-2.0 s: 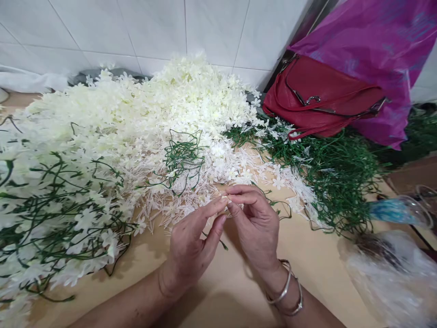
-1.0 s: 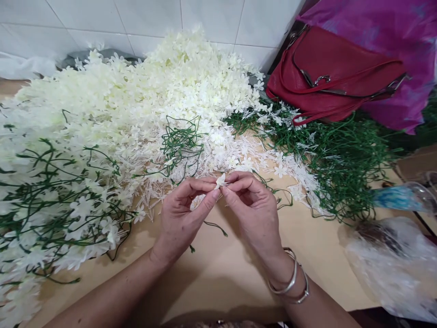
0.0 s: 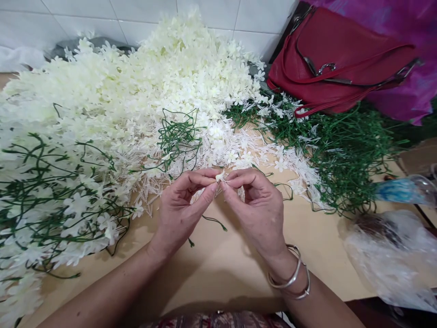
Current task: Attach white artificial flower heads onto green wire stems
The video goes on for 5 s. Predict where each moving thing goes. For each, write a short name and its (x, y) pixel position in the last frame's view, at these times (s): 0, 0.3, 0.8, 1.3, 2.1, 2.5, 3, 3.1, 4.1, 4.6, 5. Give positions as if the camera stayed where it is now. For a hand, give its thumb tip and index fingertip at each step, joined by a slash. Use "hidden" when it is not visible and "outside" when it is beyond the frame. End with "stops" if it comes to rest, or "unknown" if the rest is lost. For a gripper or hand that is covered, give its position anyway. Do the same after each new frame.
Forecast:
forked green wire stem: (206, 217) (206, 217) (206, 217) (206, 217) (206, 217) (206, 217) (206, 217) (206, 217) (176, 234) (181, 238) (180, 236)
white flower head: (221, 178) (220, 179) (222, 181) (226, 178) (235, 175) (234, 177) (227, 180) (227, 180) (212, 198) (204, 201) (202, 200)
left hand: (218, 185)/(217, 186) (217, 182)/(215, 184) (218, 190)/(218, 190) (199, 176)/(202, 171) (194, 215)/(200, 213) (198, 196)/(201, 197) (182, 187)/(182, 185) (184, 190)/(184, 181) (188, 195)/(192, 193) (197, 203)/(199, 202) (198, 204)/(195, 204)
right hand: (223, 184)/(228, 188) (222, 185)/(229, 191) (223, 183)/(218, 171) (225, 177)/(229, 179) (234, 170)/(240, 172) (234, 172)/(240, 174) (228, 176)/(232, 177) (228, 176)/(232, 178) (210, 201)/(214, 194) (204, 202)/(209, 197) (198, 203)/(204, 201)

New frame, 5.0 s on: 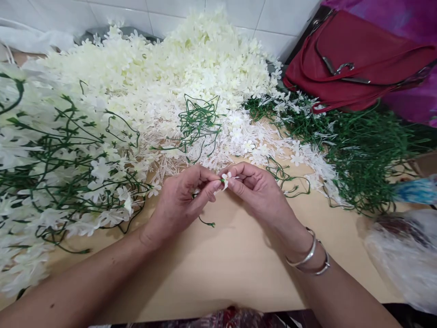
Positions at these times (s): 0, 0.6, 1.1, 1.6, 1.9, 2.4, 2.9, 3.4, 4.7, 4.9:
forked green wire stem: (199, 217) (200, 218) (201, 219) (200, 229) (207, 225) (198, 219) stops
white flower head: (225, 179) (223, 182) (226, 183) (236, 199) (236, 240) stops
left hand: (219, 185)/(216, 185) (220, 185)/(216, 189) (218, 184)/(219, 186) (222, 198)/(226, 202) (226, 222)/(228, 221) (193, 165)/(194, 158) (193, 156)/(194, 152) (209, 190)/(209, 188) (215, 175)/(218, 173) (218, 180)/(222, 175)
right hand: (223, 179)/(226, 182) (220, 181)/(225, 184) (224, 181)/(226, 183) (238, 175)/(242, 169) (228, 176)/(229, 174) (246, 165)/(242, 167) (246, 165)/(239, 168) (244, 167)/(242, 171) (227, 179)/(229, 182) (227, 181)/(227, 184)

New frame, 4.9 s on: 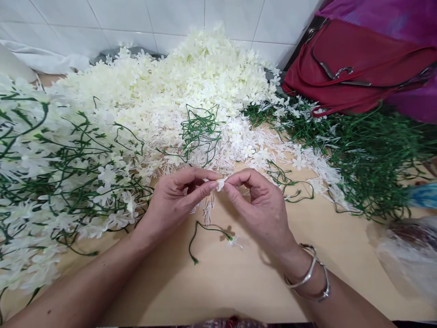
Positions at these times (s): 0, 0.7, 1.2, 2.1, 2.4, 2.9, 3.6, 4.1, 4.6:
white flower head: (221, 184) (221, 183) (224, 182) (224, 177) (225, 180) (228, 183) (223, 178) (217, 173) (223, 178)
left hand: (217, 185)/(221, 180) (215, 186)/(218, 184) (223, 189)/(226, 183) (218, 188)/(220, 185) (219, 187)/(220, 186) (221, 188)/(226, 186) (214, 180)/(218, 182) (213, 175)/(211, 176) (220, 183)/(221, 183)
right hand: (225, 185)/(225, 188) (225, 183)/(227, 187) (222, 184)/(225, 187) (226, 182)/(227, 186) (226, 182)/(229, 186) (227, 181)/(228, 182) (224, 180)/(233, 177) (223, 182)/(228, 183) (222, 182)/(226, 185)

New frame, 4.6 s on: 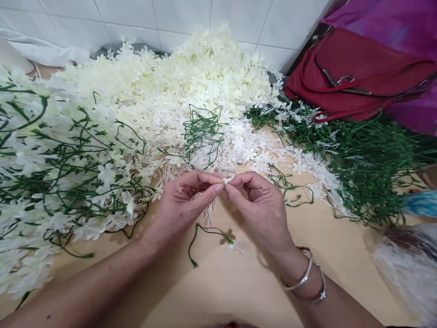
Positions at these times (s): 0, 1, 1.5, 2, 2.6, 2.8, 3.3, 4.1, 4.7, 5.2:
forked green wire stem: (199, 225) (199, 225) (199, 225) (202, 210) (206, 189) (220, 184) (221, 195) (240, 210) (210, 194) (191, 203)
white flower head: (236, 245) (236, 245) (236, 245) (219, 211) (196, 165) (186, 192) hidden hidden (189, 243) (166, 266)
white flower head: (227, 181) (248, 170) (248, 169) (247, 171) (221, 238) (240, 206) (224, 245) (243, 239) (251, 181) (208, 209)
left hand: (223, 186)/(224, 186) (201, 170)/(203, 162) (196, 195)/(198, 200) unknown
right hand: (225, 185)/(229, 188) (243, 169)/(251, 171) (245, 169)/(253, 170) (245, 169)/(251, 172) (220, 228)/(227, 228) (235, 208)/(240, 207) (221, 243)/(230, 247) (243, 235)/(247, 234) (248, 178)/(254, 182) (207, 207)/(211, 207)

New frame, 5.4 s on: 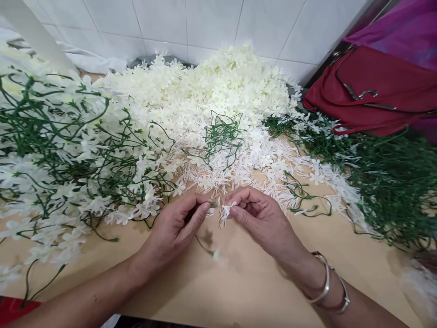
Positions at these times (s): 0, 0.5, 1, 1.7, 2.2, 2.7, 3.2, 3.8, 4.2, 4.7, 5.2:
forked green wire stem: (199, 240) (202, 247) (203, 248) (204, 244) (205, 251) (204, 246) hidden hidden hidden hidden hidden
white flower head: (216, 255) (219, 267) (219, 267) (225, 264) (224, 274) (222, 268) hidden hidden hidden hidden hidden
white flower head: (227, 211) (227, 216) (224, 217) (221, 205) (226, 214) (227, 211) hidden hidden hidden hidden hidden
white flower head: hidden hidden hidden hidden hidden hidden (213, 205) (213, 205) (217, 204) (224, 201) (225, 193)
left hand: (208, 204)/(213, 209) (215, 214)/(219, 219) (217, 215)/(217, 224) (211, 209)/(213, 219) (218, 216)/(216, 227) (219, 214)/(219, 230) (144, 173)/(124, 113) (213, 201)/(215, 193) (215, 199)/(219, 199) (225, 197)/(220, 193) (217, 190)/(217, 187)
right hand: (226, 208)/(231, 209) (225, 212)/(229, 216) (223, 213)/(226, 216) (225, 209)/(224, 199) (222, 211)/(225, 216) (223, 210)/(225, 212) (249, 195)/(247, 194) (223, 214)/(224, 206) (263, 179)/(256, 180) (255, 185)/(253, 185) (249, 193)/(243, 194)

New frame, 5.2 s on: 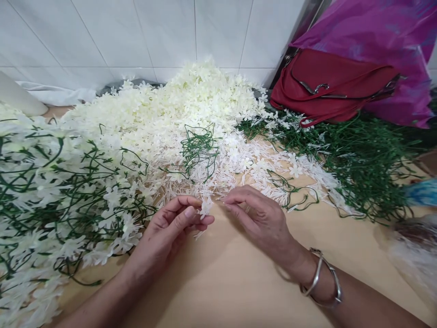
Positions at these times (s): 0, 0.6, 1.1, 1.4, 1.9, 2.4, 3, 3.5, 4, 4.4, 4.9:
white flower head: (206, 207) (207, 205) (216, 214) (216, 215) (215, 213) (213, 219) (216, 224) (214, 224) (215, 228) (219, 219) (219, 214)
left hand: (194, 207)/(196, 203) (205, 210)/(199, 211) (211, 223)/(211, 224) (208, 223)/(210, 224) (215, 226)/(213, 225) (205, 215)/(206, 214) (212, 220)/(215, 223) (208, 220)/(211, 226) (215, 222)/(213, 226) (215, 222)/(215, 224) (211, 221)/(214, 211)
right hand: (228, 202)/(221, 205) (224, 214)/(228, 218) (219, 217)/(226, 216) (221, 214)/(228, 204) (215, 218)/(214, 204) (217, 215)/(211, 217) (219, 217)/(219, 225) (217, 218)/(214, 221) (215, 221)/(213, 230) (216, 212)/(218, 223) (224, 206)/(223, 218)

